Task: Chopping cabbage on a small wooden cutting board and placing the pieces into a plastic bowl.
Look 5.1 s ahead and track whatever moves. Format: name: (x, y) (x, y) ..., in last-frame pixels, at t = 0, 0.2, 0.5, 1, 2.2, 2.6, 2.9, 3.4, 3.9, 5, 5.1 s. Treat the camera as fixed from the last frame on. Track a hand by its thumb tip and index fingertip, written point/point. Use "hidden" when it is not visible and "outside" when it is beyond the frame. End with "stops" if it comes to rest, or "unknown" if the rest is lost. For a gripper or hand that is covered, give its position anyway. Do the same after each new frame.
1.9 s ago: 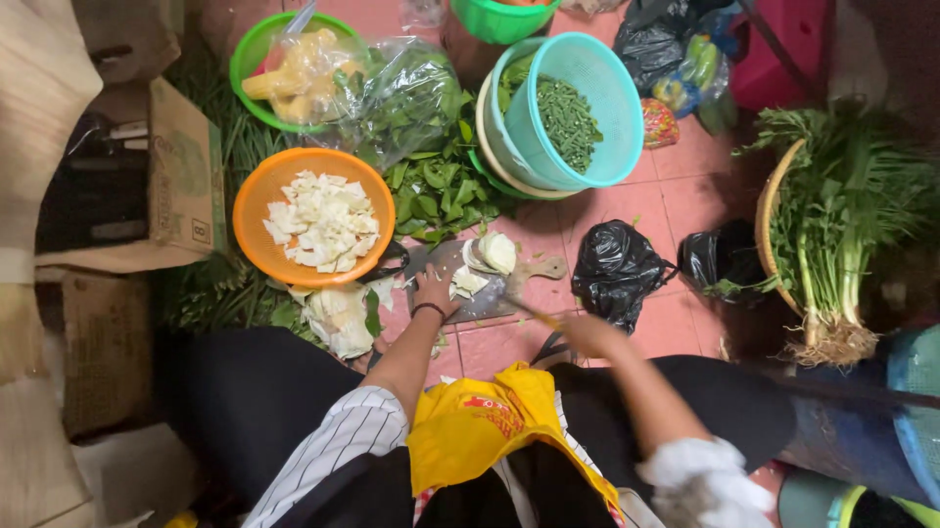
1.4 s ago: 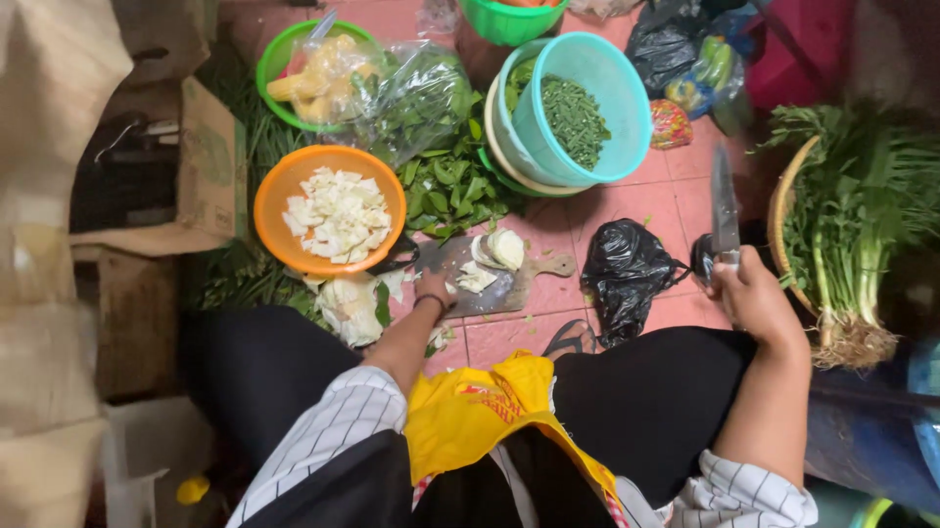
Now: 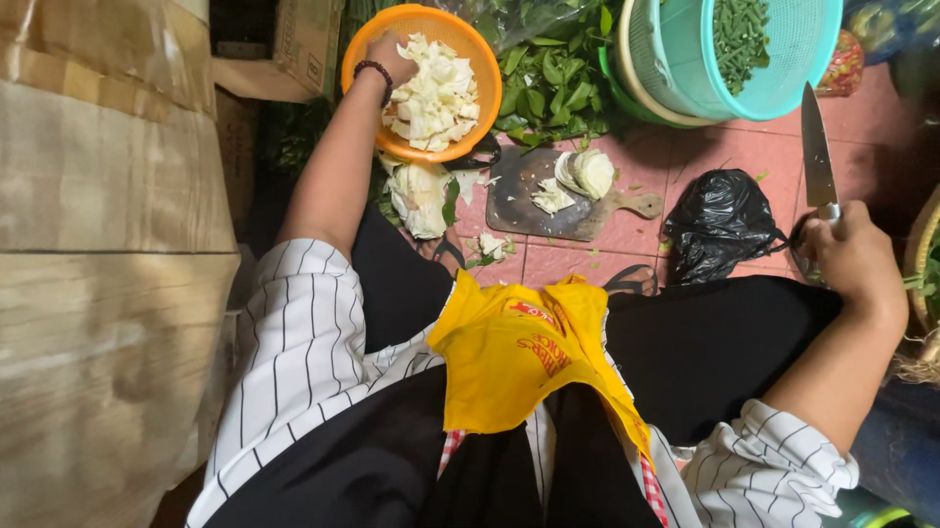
kitchen knife: (817, 161) (815, 165) (798, 183) (786, 214) (781, 205) (768, 202) (756, 213) (751, 173) hidden (395, 43) (401, 39)
handful of chopped cabbage: (552, 197) (552, 197) (552, 197) (544, 180) (460, 78) hidden hidden hidden hidden hidden hidden
small cabbage slice: (562, 170) (562, 170) (562, 170) (562, 170) (562, 170) (562, 170) (562, 170) (567, 180) (502, 86) (383, 47) (392, 43)
left hand: (418, 65)/(404, 46) (413, 63)/(402, 46) (469, 121)/(479, 108) (528, 218)/(559, 196) (462, 116)/(478, 96) (528, 221)/(528, 211) (471, 117)/(474, 109) (555, 183)/(557, 181) (509, 80)/(515, 77) (406, 56)/(396, 53) (408, 55)/(398, 51)
right hand: (812, 219)/(833, 228) (809, 224)/(829, 230) (791, 245)/(806, 246) (788, 270)/(796, 271) (787, 258)/(800, 261) (778, 257)/(790, 258) (767, 256)/(774, 258) (744, 205)/(741, 181) (604, 128)/(601, 99) (412, 64)/(404, 51) (416, 62)/(410, 49)

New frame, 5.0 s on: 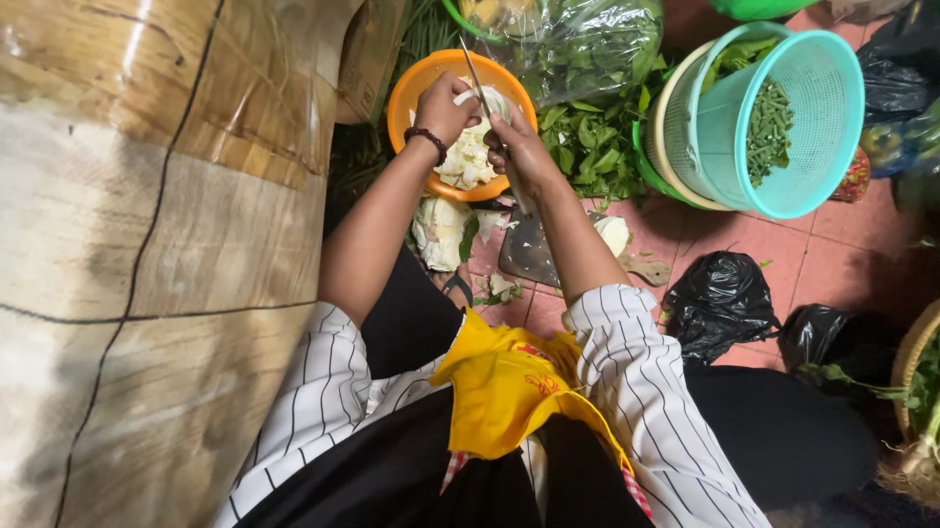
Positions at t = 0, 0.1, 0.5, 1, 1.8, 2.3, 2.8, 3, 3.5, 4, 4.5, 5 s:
kitchen knife: (479, 92) (485, 89) (486, 114) (554, 255) (598, 303) (570, 278) (571, 271) (570, 268) (562, 265) (562, 276) outside (875, 374)
stack of cabbage slices: (608, 239) (608, 239) (608, 239) (608, 239) (581, 259) (576, 258) (573, 254) (575, 254) (574, 252) (586, 257) (570, 283) hidden
left hand: (478, 100)/(469, 94) (480, 99)/(471, 93) (483, 117)/(473, 109) (558, 199)/(562, 186) (561, 236)/(569, 226) (550, 259)/(542, 237) (547, 258)/(539, 236) (547, 254)/(538, 241) (538, 255)/(535, 246) (546, 258)/(550, 244) (558, 311)/(578, 297) (552, 230)/(562, 220)
right hand: (492, 115)/(484, 100) (495, 113)/(489, 98) (492, 106)/(484, 111) (545, 264)/(552, 252) (585, 327)/(591, 322) (568, 307)/(571, 303) (572, 300)/(574, 296) (571, 295)/(570, 295) (564, 295)/(564, 294) (566, 303)/(570, 295) (870, 447)/(875, 445) (845, 423)/(848, 440)

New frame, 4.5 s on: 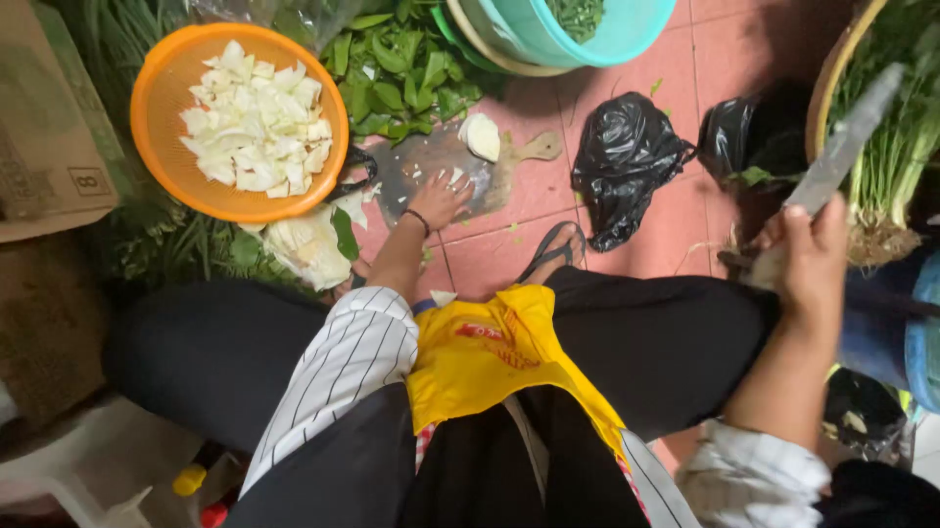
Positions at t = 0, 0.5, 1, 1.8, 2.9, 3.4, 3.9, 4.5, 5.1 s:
kitchen knife: (840, 150) (765, 126) (726, 106) (598, 83) (80, 6) outside outside outside outside
rounded cabbage wedge: (480, 136) (480, 136) (480, 136) (452, 129) outside outside outside outside (34, 94)
left hand: (464, 210)/(475, 185) (402, 135)/(405, 118) (378, 82)/(374, 76) (449, 127)/(440, 99) (149, 77)/(136, 61) (125, 60)/(131, 56) (117, 57)/(117, 42) (142, 52)/(134, 48) (140, 50)/(120, 45)
right hand: (780, 207)/(785, 201) (751, 193)/(759, 209) (722, 167)/(730, 163) (612, 134)/(611, 113) (149, 96)/(141, 51) (157, 56)/(157, 29) (150, 24)/(154, 5) (165, 58)/(154, 33) (238, 10)/(247, 15)

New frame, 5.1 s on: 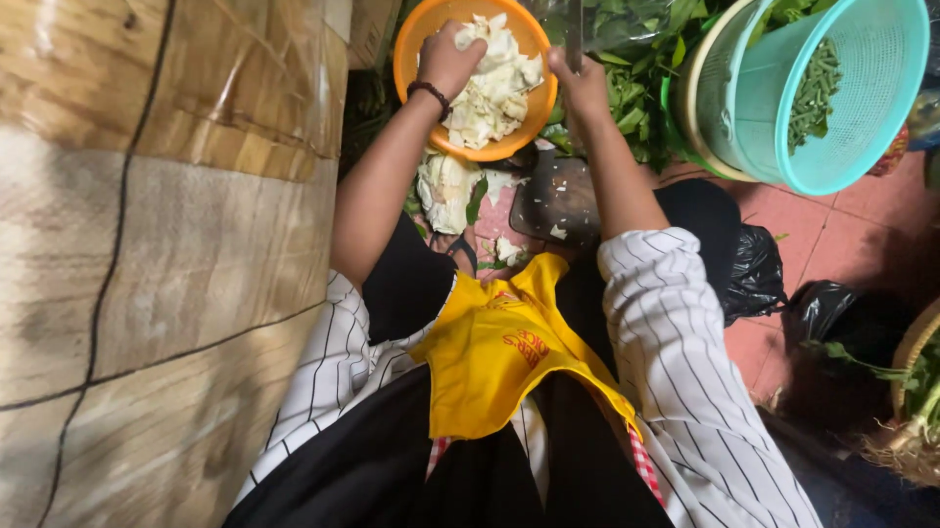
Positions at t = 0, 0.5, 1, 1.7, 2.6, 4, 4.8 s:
kitchen knife: (574, 32) (559, 133) (574, 122) (594, 155) (523, 42) (518, 62) (505, 54)
rounded cabbage wedge: (488, 41) (489, 37) (491, 111) (514, 166) (528, 57) (506, 46) (503, 50)
left hand: (484, 41)/(468, 28) (476, 39)/(472, 29) (479, 107)/(471, 108) (493, 160)/(498, 149) (524, 72)/(509, 34) (498, 53)/(489, 27) (497, 66)/(482, 42)
right hand: (558, 60)/(554, 64) (546, 153)/(548, 145) (558, 128)/(552, 128) (567, 185)/(572, 185) (531, 76)/(531, 54) (516, 84)/(521, 55) (512, 71)/(512, 53)

